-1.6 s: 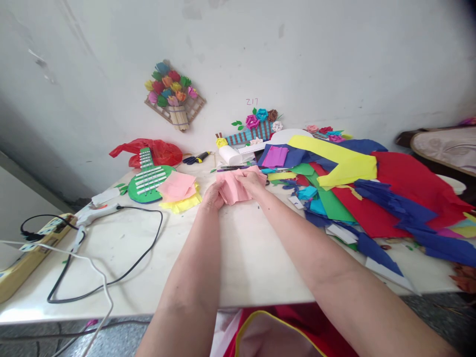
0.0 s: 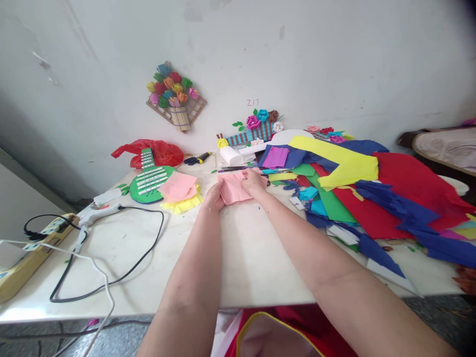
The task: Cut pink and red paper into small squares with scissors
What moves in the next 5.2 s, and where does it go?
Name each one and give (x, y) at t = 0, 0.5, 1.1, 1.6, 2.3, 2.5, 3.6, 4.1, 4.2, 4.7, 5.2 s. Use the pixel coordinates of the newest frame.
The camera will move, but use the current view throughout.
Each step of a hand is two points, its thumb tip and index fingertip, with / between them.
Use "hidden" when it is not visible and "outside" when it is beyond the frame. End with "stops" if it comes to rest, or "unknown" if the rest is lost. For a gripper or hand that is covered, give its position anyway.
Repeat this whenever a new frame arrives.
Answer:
right hand: (244, 180)/(240, 174) (240, 178)/(236, 170) (226, 199)/(218, 196) (224, 197)/(221, 200) (222, 195)/(222, 199) (221, 192)/(221, 196) (218, 188)/(216, 190) (217, 192)/(211, 193) (217, 192)/(210, 193) (218, 192)/(209, 193) (228, 179)/(222, 176)

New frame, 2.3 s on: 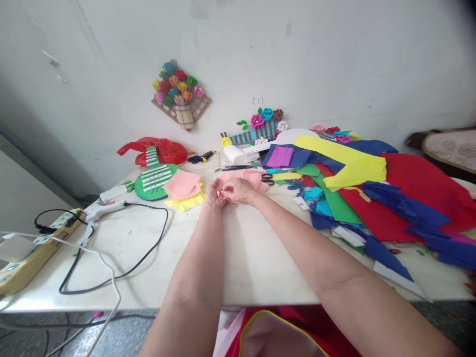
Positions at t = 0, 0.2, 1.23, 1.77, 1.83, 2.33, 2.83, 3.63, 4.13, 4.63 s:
pink crepe paper strip: (242, 180) (244, 182) (245, 184) (245, 184) (245, 184) (246, 183) (235, 191) (239, 194) stops
right hand: (226, 193)/(226, 198) (224, 190)/(225, 194) (222, 186)/(220, 189) (221, 190)/(214, 191) (221, 190)/(214, 191) (221, 191)/(213, 192) (232, 178)/(226, 175) (233, 175)/(236, 178) stops

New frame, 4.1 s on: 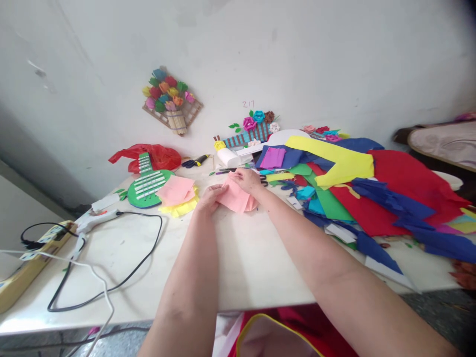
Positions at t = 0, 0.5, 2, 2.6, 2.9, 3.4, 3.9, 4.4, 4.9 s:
left hand: (229, 187)/(229, 188) (228, 188)/(228, 189) (222, 179)/(222, 190) (222, 189)/(222, 190) (224, 194)/(223, 189) (223, 194)/(224, 187) (222, 195)/(224, 187) (218, 195)/(220, 184) (220, 192)/(219, 186)

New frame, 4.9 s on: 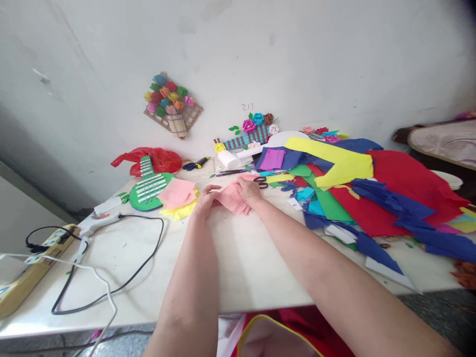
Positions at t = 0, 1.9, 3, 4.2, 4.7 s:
left hand: (221, 194)/(219, 188) (239, 188)/(231, 190) (239, 191)/(229, 189) (232, 187)/(228, 189) (221, 182)/(218, 185)

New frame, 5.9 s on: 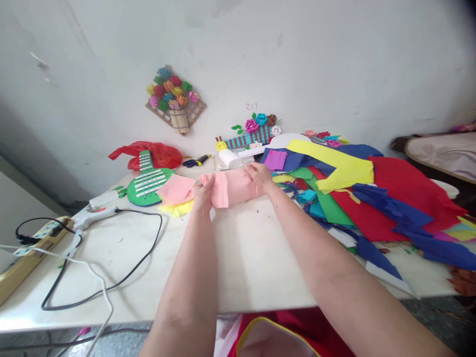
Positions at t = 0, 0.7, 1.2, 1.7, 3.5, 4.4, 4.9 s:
pink crepe paper strip: (230, 187) (230, 189) (231, 189) (229, 186) (231, 193) (241, 193) (239, 194)
black-handled scissors: hidden (258, 184) (267, 184) (267, 183) (281, 180) stops
left hand: (215, 175)/(213, 179) (210, 175)/(208, 178) (208, 175)/(207, 179) (206, 174)/(205, 180) (212, 182)/(208, 187) (225, 181)/(221, 186) (224, 180)/(222, 186)
right hand: (245, 166)/(245, 172) (262, 187)/(254, 184) (268, 187)/(262, 183) (268, 187)/(258, 183) unknown

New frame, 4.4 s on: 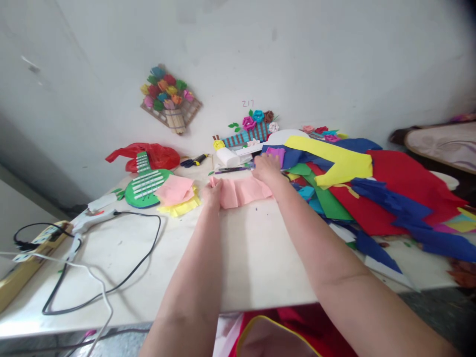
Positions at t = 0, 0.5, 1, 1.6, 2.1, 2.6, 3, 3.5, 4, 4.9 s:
pink crepe paper strip: (239, 191) (238, 193) (236, 194) (236, 194) (236, 197) (235, 197) stops
right hand: (251, 169)/(252, 164) (232, 178)/(236, 190) (234, 178)/(233, 188) (237, 175)/(234, 180) (227, 186)/(233, 194) (232, 190)/(233, 195) (231, 189)/(233, 193) (232, 189)/(237, 193) (231, 189)/(237, 193) (232, 191)/(232, 192)

